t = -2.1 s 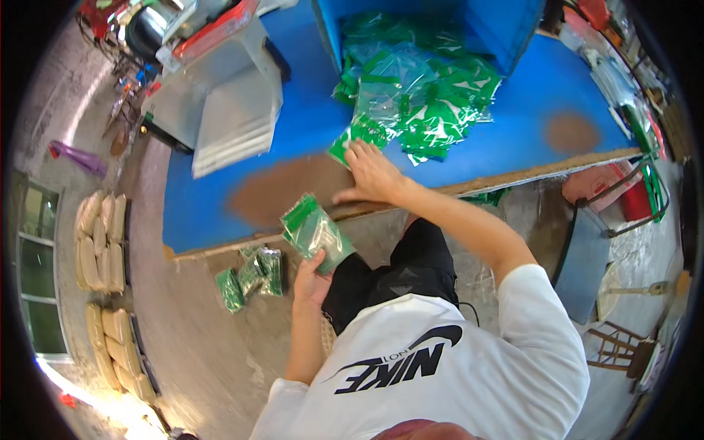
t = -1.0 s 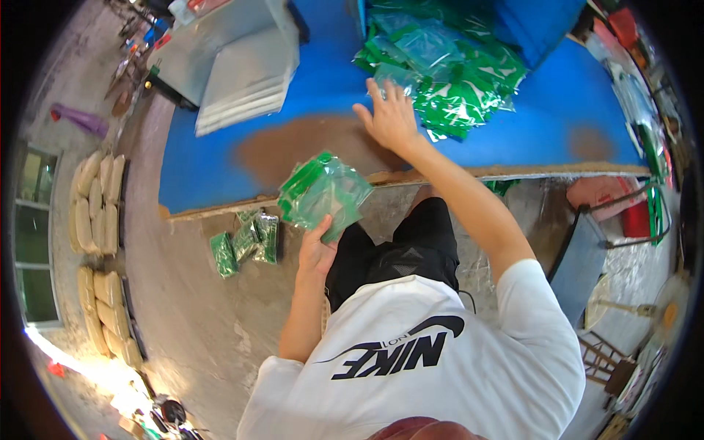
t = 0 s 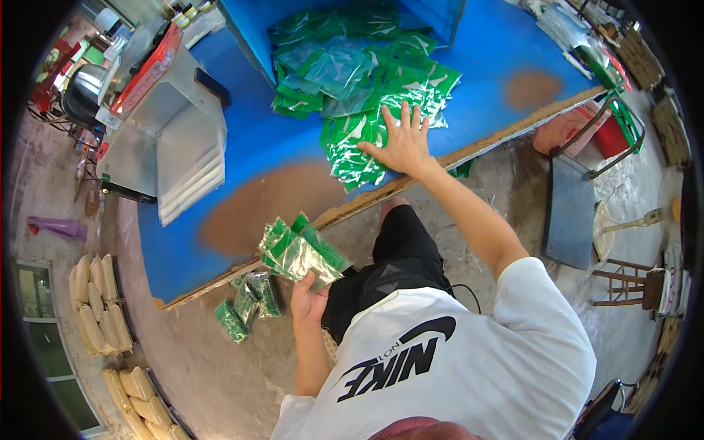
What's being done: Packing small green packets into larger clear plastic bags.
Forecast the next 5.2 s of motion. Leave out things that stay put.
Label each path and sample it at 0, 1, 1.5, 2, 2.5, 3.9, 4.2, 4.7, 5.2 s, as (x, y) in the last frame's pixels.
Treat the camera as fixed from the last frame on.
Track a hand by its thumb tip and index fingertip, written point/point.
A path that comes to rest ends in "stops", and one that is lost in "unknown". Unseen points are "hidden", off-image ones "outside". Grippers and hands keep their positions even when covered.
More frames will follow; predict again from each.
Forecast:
thick stack of green packets: (304, 252) (258, 211) (274, 213) (287, 221) (303, 245) (307, 141) (308, 141) (303, 143) (274, 209)
loose batch of green packets: (385, 126) (377, 138) (377, 138) (377, 138) (377, 138) (388, 133) (386, 143) (376, 143) (330, 38)
left hand: (308, 274)/(306, 256) (274, 218)/(264, 211) (275, 234)/(283, 216) (319, 240)/(303, 223) (324, 270)/(312, 250) (330, 149)/(316, 141) (326, 144)/(317, 138) (320, 146)/(313, 139) (277, 232)/(276, 217)
right hand: (360, 147)/(387, 105) (298, 104)/(301, 108) (290, 191)/(300, 209) (294, 205)/(287, 186) (318, 240)/(297, 225) (389, 79)/(424, 86) (358, 125)/(391, 98) (353, 133)/(374, 119) (350, 53)/(364, 33)

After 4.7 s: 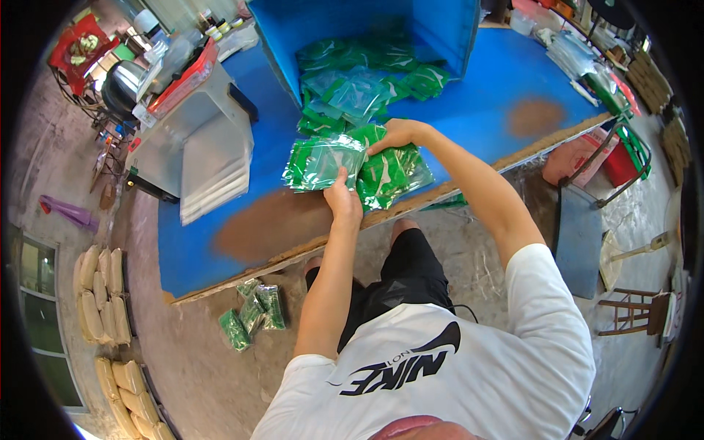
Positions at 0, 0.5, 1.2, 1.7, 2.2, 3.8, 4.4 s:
thick stack of green packets: (324, 163) (292, 219) (311, 251) (303, 264) (312, 250) (312, 256) (307, 257)
loose batch of green packets: (391, 167) (355, 69) (360, 146) (360, 151) stops
left hand: (340, 166)/(334, 160) (293, 240)/(294, 227) (320, 270)/(315, 256) (320, 289)/(308, 264) (319, 273)/(317, 261) (318, 278)/(317, 262) (314, 279)/(311, 264)
right hand: (370, 156)/(391, 145) (372, 84)/(385, 66) (319, 187)/(323, 148) (316, 241)/(316, 239) (339, 200)/(324, 191) (335, 180)/(336, 162) (344, 197)/(344, 173)

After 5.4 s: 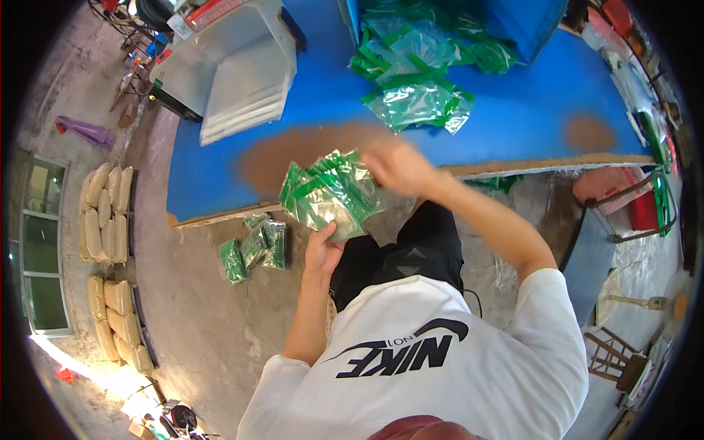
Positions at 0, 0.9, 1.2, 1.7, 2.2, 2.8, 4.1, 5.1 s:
thick stack of green packets: (329, 197) (332, 198) (324, 200) (334, 199) (336, 194) (342, 197) (321, 203) (344, 141)
loose batch of green packets: (420, 103) (424, 106) (415, 107) (415, 107) (431, 104) (414, 117) (361, 156) hidden
left hand: (332, 226)/(330, 207) (335, 228)/(335, 205) (322, 232)/(321, 211) (329, 229)/(329, 208) (338, 227)/(338, 206) (343, 227)/(346, 204) (317, 237)/(324, 214) (350, 167)/(329, 126)
right hand: (370, 158)/(371, 141) (377, 115)/(389, 95) (358, 171)/(360, 154) (367, 166)/(371, 152) (404, 127)/(412, 106) (404, 164)/(410, 139) (376, 149)/(383, 123) (359, 166)/(369, 115)

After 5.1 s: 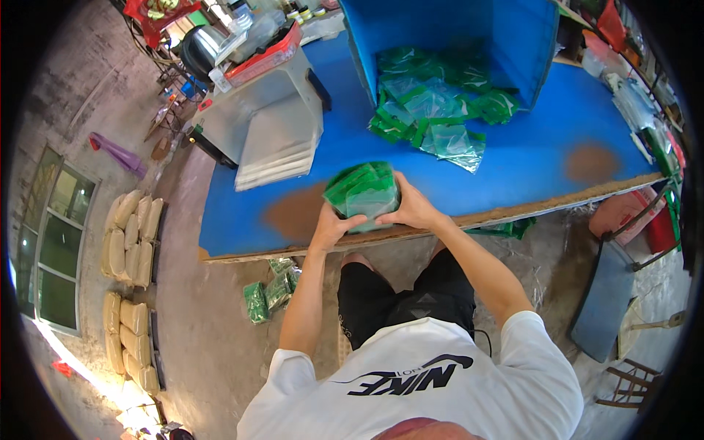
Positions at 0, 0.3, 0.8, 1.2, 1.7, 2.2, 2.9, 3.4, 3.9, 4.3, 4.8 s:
thick stack of green packets: (363, 195) (368, 191) (378, 165) (377, 189) (373, 192) (387, 197) (386, 214) (419, 203) (407, 206) (409, 188) (438, 213)
large clear plastic bag: hidden hidden hidden hidden hidden hidden hidden (280, 146) (275, 146) (305, 179) (332, 204)
left hand: (368, 218)/(350, 181) (368, 207)/(332, 166) (373, 200)/(337, 178) (384, 219)/(345, 171) (381, 217)/(346, 176) (376, 215)/(351, 173) (354, 189)/(347, 180) (286, 146)/(281, 151) (270, 148)/(270, 157) (317, 174)/(306, 185) (352, 219)/(347, 212)
right hand: (376, 218)/(385, 172) (377, 212)/(383, 166) (373, 192)/(384, 161) (388, 198)/(393, 161) (382, 196)/(387, 172) (378, 208)/(369, 170) (372, 210)/(372, 193) (432, 183)/(423, 185) (420, 185)/(411, 187) (420, 171)/(409, 174) (445, 195)/(442, 189)

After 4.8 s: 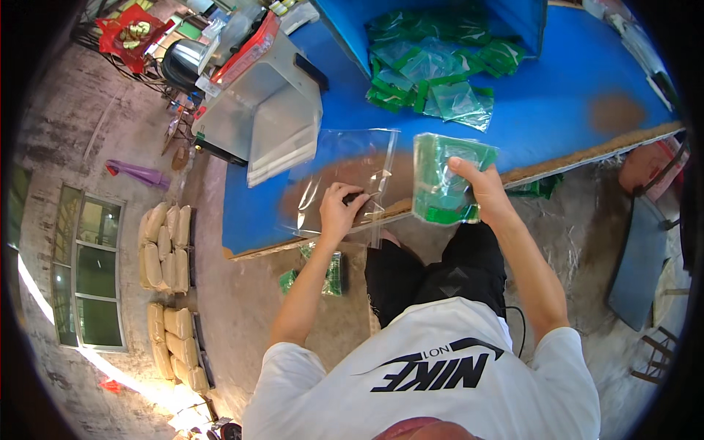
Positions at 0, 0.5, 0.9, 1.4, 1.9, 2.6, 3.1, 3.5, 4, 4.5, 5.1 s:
thick stack of green packets: (449, 179) (445, 188) (446, 185) (447, 167) (435, 163) (398, 185) (379, 218) (398, 208) (379, 191) (375, 186) (362, 179)
large clear plastic bag: (341, 185) (335, 178) (349, 172) (357, 178) (375, 162) (404, 179) (405, 188) (421, 201) (408, 184) (399, 194) (378, 205)
left hand: (364, 196)/(358, 190) (358, 179)/(354, 182) (359, 170)/(357, 172) (374, 168)/(373, 168) (384, 158)/(387, 155) (451, 175)/(450, 140) (433, 117)/(432, 115) (314, 177)/(289, 177) (336, 192)/(363, 183) (343, 196)/(354, 191) (322, 198)/(330, 194)
right hand: (453, 159)/(451, 152) (444, 168)/(442, 157) (441, 168)/(440, 158) (432, 149)/(433, 153) (418, 147)/(418, 154) (403, 157)/(398, 149) (370, 213)/(372, 196) (391, 191)/(390, 192) (419, 149)/(389, 172) (385, 170)/(365, 184) (385, 169)/(378, 187)

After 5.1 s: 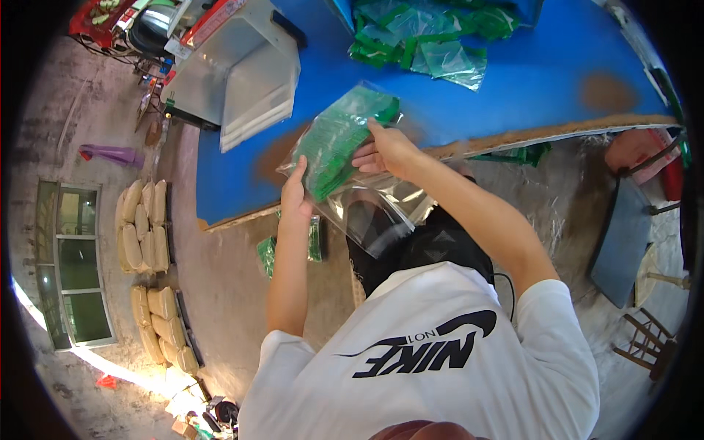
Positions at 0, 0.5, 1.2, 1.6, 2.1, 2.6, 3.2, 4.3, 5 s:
thick stack of green packets: (344, 137) (340, 145) (323, 148) (267, 159) stops
large clear plastic bag: (361, 165) (363, 177) (341, 176) (278, 185) stops
small stack of green packets: (452, 63) (452, 63) (443, 65) (423, 102) (387, 168) (362, 175) (371, 206) (376, 188) (376, 177)
loose bunch of green and clear packets: hidden hidden hidden hidden hidden (407, 24) (406, 43) (412, 89) (411, 79)
left hand: (301, 159)/(309, 155) (298, 147)/(288, 132) (325, 173)/(309, 147) (341, 185)/(352, 189) (393, 184)/(396, 175) (373, 198)/(368, 185) (372, 222)/(372, 208) (383, 200)/(383, 185) (386, 192)/(385, 178)
right hand: (369, 127)/(361, 147) (400, 236)/(390, 234) (429, 93)/(442, 64) (415, 157)/(423, 123) (430, 163)/(426, 139) (401, 162)/(392, 152) (390, 45)/(396, 14) (404, 158)/(401, 138) (400, 117)/(397, 98)

